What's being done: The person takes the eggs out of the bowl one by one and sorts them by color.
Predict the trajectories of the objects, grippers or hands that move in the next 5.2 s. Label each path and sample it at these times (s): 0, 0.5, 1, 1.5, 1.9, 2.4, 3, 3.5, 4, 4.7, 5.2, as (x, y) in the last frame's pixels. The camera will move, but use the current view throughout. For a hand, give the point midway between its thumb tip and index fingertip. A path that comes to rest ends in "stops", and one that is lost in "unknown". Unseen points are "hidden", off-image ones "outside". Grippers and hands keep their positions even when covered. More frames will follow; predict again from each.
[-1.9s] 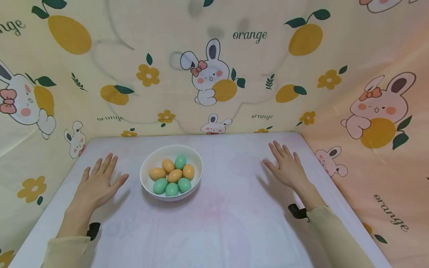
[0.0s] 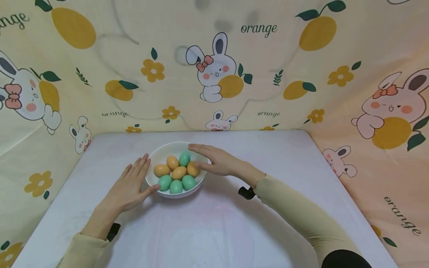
orange egg: (179, 173) (179, 173) (177, 173) (177, 173) (178, 173) (178, 173) (184, 165) (211, 154) (224, 158) (223, 163) (223, 163)
right hand: (196, 156) (186, 166) (180, 172) (179, 174) (179, 176) (179, 175) (186, 165) (212, 152) (225, 154) stops

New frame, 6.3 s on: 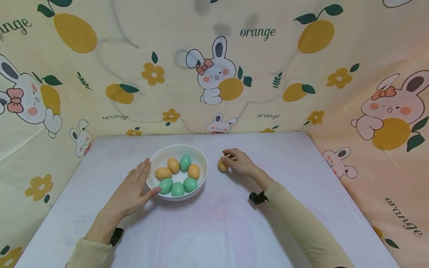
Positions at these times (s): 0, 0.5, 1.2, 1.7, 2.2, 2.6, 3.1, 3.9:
right hand: (226, 154) (213, 152) (183, 162) (171, 170) (166, 172) stops

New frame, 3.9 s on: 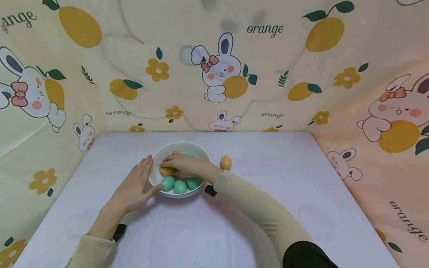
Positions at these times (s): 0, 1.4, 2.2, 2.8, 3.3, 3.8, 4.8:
orange egg: (167, 170) (183, 159) (220, 154) (240, 155) (240, 160) (238, 162) (238, 163)
right hand: (170, 171) (187, 159) (223, 153) (243, 155) (244, 159) (242, 161) (241, 160)

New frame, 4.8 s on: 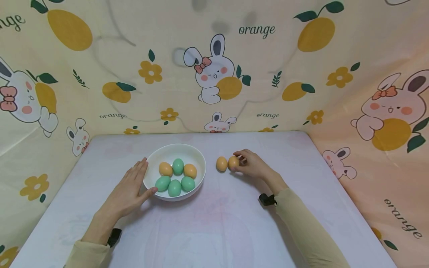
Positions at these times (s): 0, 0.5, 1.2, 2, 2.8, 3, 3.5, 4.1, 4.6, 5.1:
right hand: (237, 161) (230, 155) (203, 158) (178, 164) (171, 167) (169, 168) (169, 170) (170, 170) (170, 169) (171, 166)

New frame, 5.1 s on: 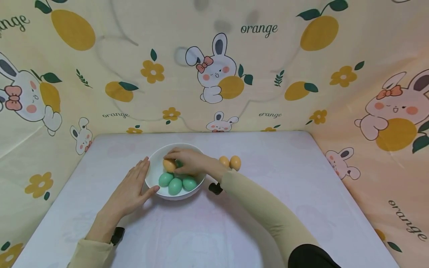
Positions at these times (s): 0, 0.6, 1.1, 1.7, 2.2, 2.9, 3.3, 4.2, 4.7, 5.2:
orange egg: (170, 165) (179, 158) (193, 150) (217, 146) (235, 149) (247, 158) (246, 162) stops
right hand: (173, 165) (183, 158) (197, 151) (222, 146) (240, 150) (252, 158) (251, 161) (251, 163) (252, 154) (241, 147)

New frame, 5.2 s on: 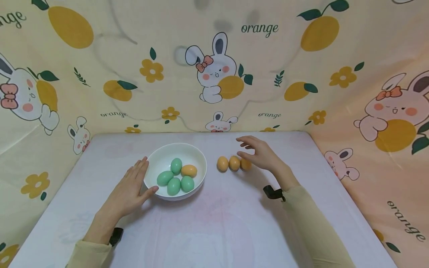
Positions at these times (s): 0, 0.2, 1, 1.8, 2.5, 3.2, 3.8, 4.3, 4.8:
orange egg: (189, 170) (189, 170) (189, 170) (189, 170) (188, 171) (188, 171) (188, 171) (188, 166) (194, 160)
right hand: (241, 147) (235, 146) (203, 151) (190, 168) (192, 172) (192, 174) (191, 171) (191, 168) (198, 162)

